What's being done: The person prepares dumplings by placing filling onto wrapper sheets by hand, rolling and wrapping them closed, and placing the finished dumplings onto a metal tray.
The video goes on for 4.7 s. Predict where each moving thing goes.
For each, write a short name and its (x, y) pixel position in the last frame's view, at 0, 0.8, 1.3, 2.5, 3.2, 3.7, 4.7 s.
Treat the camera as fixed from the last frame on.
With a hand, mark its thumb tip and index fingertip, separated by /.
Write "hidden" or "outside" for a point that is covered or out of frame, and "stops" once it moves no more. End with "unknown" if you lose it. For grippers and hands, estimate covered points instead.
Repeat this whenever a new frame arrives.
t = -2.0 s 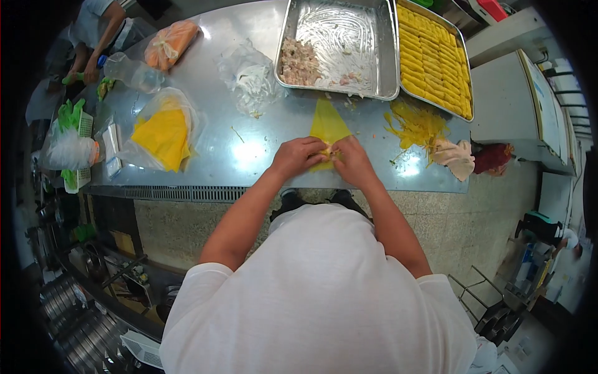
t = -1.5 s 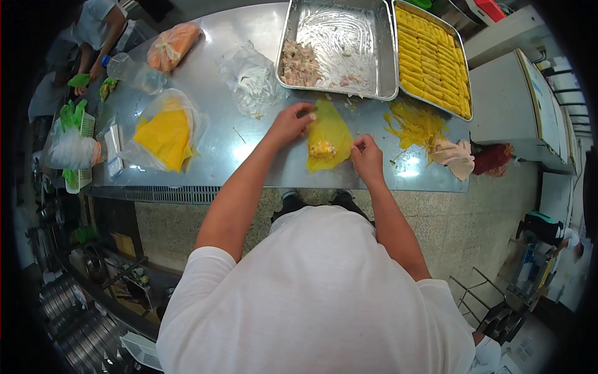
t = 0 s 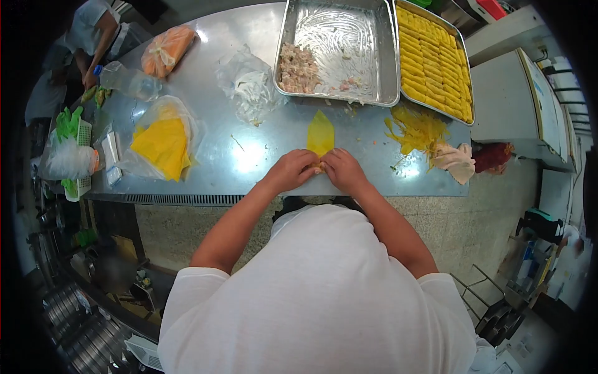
yellow dumpling wrapper with filling: (320, 144) (321, 148) (321, 145) (323, 139) (323, 135) (327, 131) (306, 158)
left hand: (316, 170)/(317, 162) (317, 164)/(318, 158) (316, 158)/(316, 153) (318, 150)/(320, 143) (316, 143)/(320, 132) (322, 140)/(325, 121) (301, 170)/(303, 154)
right hand: (324, 165)/(324, 160) (326, 142)/(323, 134) (331, 153)/(329, 139) (327, 152)/(325, 143) (328, 144)/(326, 134) (330, 136)/(328, 124) (260, 85)/(259, 87)

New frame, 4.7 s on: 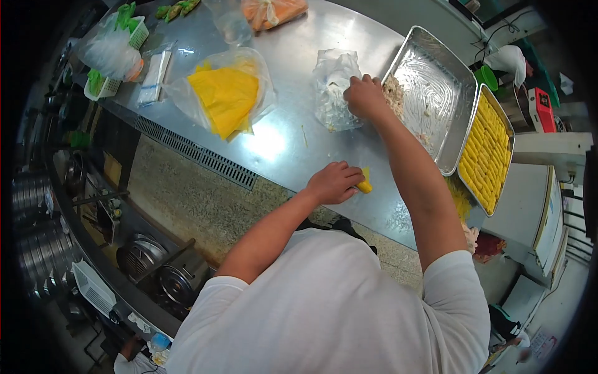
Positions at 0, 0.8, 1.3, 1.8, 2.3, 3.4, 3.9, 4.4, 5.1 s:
yellow dumpling wrapper with filling: (363, 184) (364, 184) (365, 185) (364, 184) (366, 182) (467, 200) (487, 104) hidden hidden
left hand: (353, 192)/(362, 180) (354, 191)/(362, 179) (355, 192)/(363, 181) (355, 190)/(362, 180) (356, 184)/(362, 175) (400, 174)/(397, 166) (402, 191)/(401, 181) (409, 190)/(406, 183) (301, 96)/(302, 85)
right hand: (357, 98)/(352, 99) (350, 105)/(348, 102) (389, 179)/(376, 163) (386, 192)/(375, 176) (384, 189)/(384, 173) (466, 210)/(467, 199) (488, 113)/(488, 101) (480, 111)/(481, 99) (404, 192)/(403, 184)

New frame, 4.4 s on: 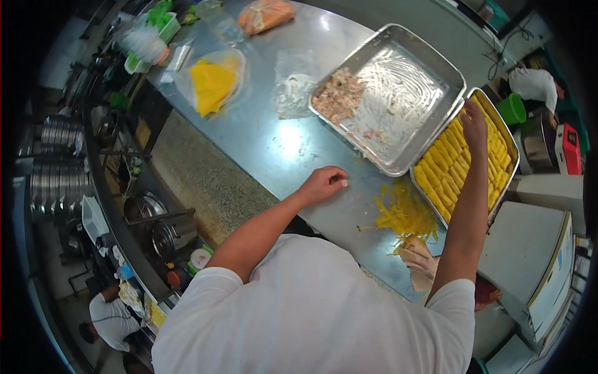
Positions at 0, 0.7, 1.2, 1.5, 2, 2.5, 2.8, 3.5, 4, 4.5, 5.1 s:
clear plastic bag with white paste: (295, 87) (296, 80) (292, 68) (283, 76) (282, 78) (284, 94) stops
yellow dumpling wrapper sheet: hidden hidden hidden hidden hidden (212, 79) (212, 80) (208, 86) (174, 73) (257, 121) (319, 171)
left hand: (345, 184)/(346, 178) (265, 89)/(269, 80) (291, 101)/(292, 92) (264, 121)/(264, 114) (257, 101)/(258, 100) (222, 95)/(222, 92) (223, 93)/(222, 93) (220, 95)/(224, 99) (155, 64)/(161, 61) (275, 152)/(284, 147) (324, 194)/(337, 176)
right hand: (461, 112)/(464, 99) (324, 179)/(326, 172) (275, 150)/(277, 145) (272, 108)/(273, 101) (302, 87)/(308, 91) (247, 126)/(253, 124) (220, 103)/(223, 100) (225, 93)/(227, 91) (212, 100)/(216, 96) (289, 134)/(284, 135) (347, 192)/(348, 190)

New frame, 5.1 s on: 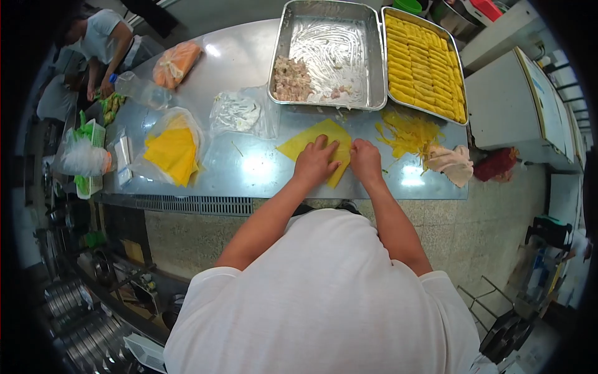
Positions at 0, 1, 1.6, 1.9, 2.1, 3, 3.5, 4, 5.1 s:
yellow dumpling wrapper sheet: (320, 148) (320, 150) (324, 156) (315, 150) (316, 146) (311, 156) (312, 155) (311, 156) (315, 147)
thin yellow wrapper strip: hidden (349, 144) (360, 136) (409, 127) hidden hidden hidden hidden hidden
portion of minced meat filling: hidden hidden hidden hidden hidden hidden (304, 90) (322, 91) (318, 155)
left hand: (338, 164)/(336, 143) (327, 163)/(331, 157) (324, 172)/(330, 170) (322, 156)/(323, 152) (325, 147)/(324, 144) (328, 169)/(332, 151) (332, 167)/(333, 147) (333, 167)/(333, 147) (310, 162)/(309, 154)
right hand: (354, 150)/(353, 148) (346, 147)/(351, 143) (374, 130)/(374, 129) (413, 125)/(414, 125) (376, 143)/(379, 142) (317, 102)/(316, 86) (308, 95)/(303, 92) (323, 96)/(323, 94) (323, 161)/(320, 149)

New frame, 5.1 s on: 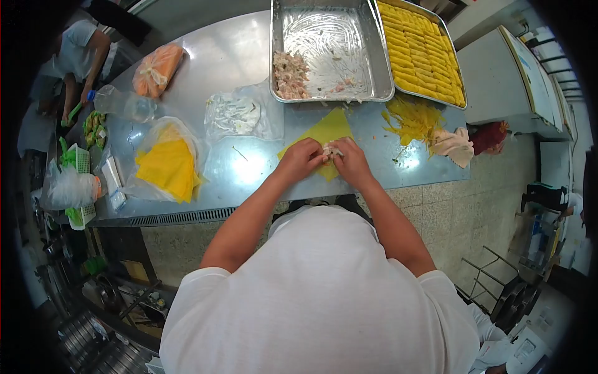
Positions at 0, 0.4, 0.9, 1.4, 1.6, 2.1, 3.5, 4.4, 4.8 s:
left hand: (322, 159)/(319, 151) (326, 166)/(325, 152) (325, 165)/(326, 151) (327, 168)/(325, 146) (326, 166)/(323, 144) (324, 163)/(323, 154) (325, 144)/(326, 135) (333, 167)/(332, 153) (320, 157)/(317, 150)
right hand: (335, 158)/(331, 145) (340, 160)/(328, 152) (348, 129)/(340, 126) (326, 95)/(329, 96) (331, 97)/(329, 97) (336, 164)/(327, 156) (347, 161)/(340, 151) (349, 148)/(349, 144) (333, 51)/(332, 47)

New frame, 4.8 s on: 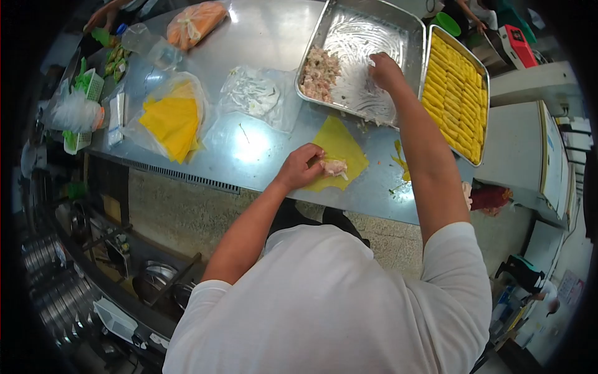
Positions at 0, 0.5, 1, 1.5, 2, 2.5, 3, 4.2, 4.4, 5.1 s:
left hand: (320, 164)/(320, 155) (330, 177)/(331, 161) (331, 176)/(334, 164) (333, 180)/(336, 161) (305, 168)/(298, 159) (307, 165)/(299, 163) (304, 169)/(299, 154) (333, 169)/(332, 154) (330, 166)/(333, 150) (334, 178)/(334, 167)
right hand: (371, 65)/(372, 61) (367, 143)/(359, 138) (337, 173)/(338, 166) (344, 177)/(343, 164) (350, 172)/(348, 166) (347, 162)/(344, 161) (357, 176)/(355, 166) (340, 173)/(339, 170) (342, 176)/(340, 170) (372, 163)/(378, 150)

